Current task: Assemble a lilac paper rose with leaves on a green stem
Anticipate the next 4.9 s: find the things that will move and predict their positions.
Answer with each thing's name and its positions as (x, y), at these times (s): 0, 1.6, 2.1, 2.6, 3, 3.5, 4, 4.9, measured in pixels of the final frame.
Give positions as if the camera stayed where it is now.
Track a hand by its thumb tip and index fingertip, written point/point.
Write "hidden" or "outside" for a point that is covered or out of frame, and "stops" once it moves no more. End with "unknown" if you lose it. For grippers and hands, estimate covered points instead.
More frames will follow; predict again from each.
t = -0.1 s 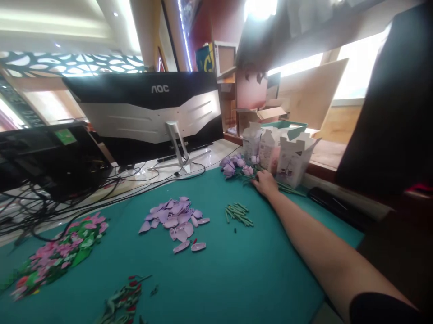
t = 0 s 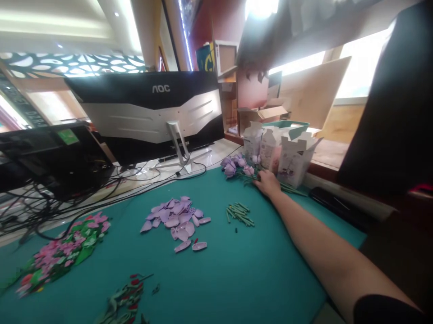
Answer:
pile of green leaf and stem pieces: (127, 301) (127, 301) (127, 301) outside outside outside outside outside
right hand: (254, 181)/(257, 179) (255, 182)/(259, 183) (242, 187)/(247, 186) unknown

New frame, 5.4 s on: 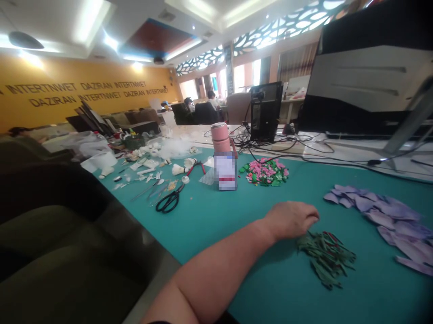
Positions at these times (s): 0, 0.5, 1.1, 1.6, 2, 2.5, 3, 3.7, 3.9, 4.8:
green stem segment: hidden (345, 221) (325, 204) (320, 197) (323, 201) (324, 202) (324, 202) (323, 206) (323, 207) (306, 203)
left hand: (322, 222)/(320, 222) (340, 225)/(338, 218) (338, 206)/(332, 209) (332, 202)/(333, 205) (331, 205)/(331, 208) (331, 207)/(331, 208) (329, 207)/(331, 208) (329, 214)/(330, 212) (329, 214)/(331, 213) (327, 218)/(334, 217)

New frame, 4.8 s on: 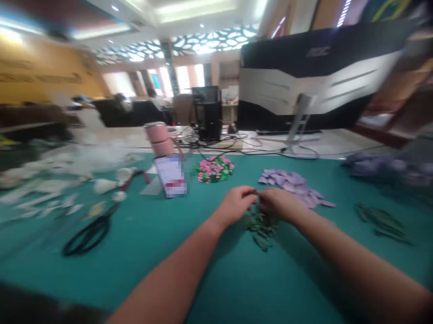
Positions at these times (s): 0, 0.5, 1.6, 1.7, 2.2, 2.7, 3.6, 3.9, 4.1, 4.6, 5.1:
green stem segment: (254, 192) (264, 190) stops

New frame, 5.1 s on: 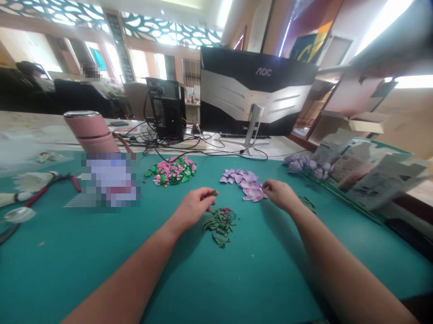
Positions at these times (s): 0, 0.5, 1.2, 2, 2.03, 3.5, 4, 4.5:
green stem segment: (213, 193) (212, 194) (211, 196) (220, 202) (221, 202) (222, 204) hidden hidden
left hand: (215, 198)/(218, 197) (214, 199)/(217, 197) (214, 203)/(219, 198) (220, 206)/(225, 202) (221, 207)/(226, 203) (226, 208)/(225, 207) (84, 176)/(82, 174) (96, 176)/(95, 176)
right hand: (263, 193)/(260, 192) (261, 195)/(257, 191) (225, 202)/(228, 200) (224, 197)/(229, 201) (224, 197)/(229, 202) unknown

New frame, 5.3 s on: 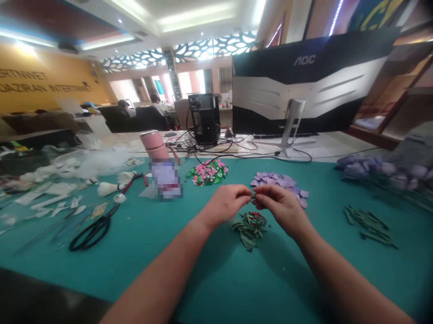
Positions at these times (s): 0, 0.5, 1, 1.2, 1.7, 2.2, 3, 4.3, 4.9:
green stem segment: (252, 193) (251, 198) (247, 196) (248, 196) (242, 193) (245, 192) (246, 197) stops
green stem segment: hidden hidden hidden hidden hidden hidden (325, 201) (262, 190) (262, 192)
right hand: (254, 196)/(254, 193) (253, 198)/(255, 201) (268, 194)/(264, 192) (269, 202)/(261, 199) (268, 208)/(262, 210) (296, 194)/(291, 195) (330, 207)/(331, 207) (266, 189)/(264, 187) (267, 190)/(269, 185)

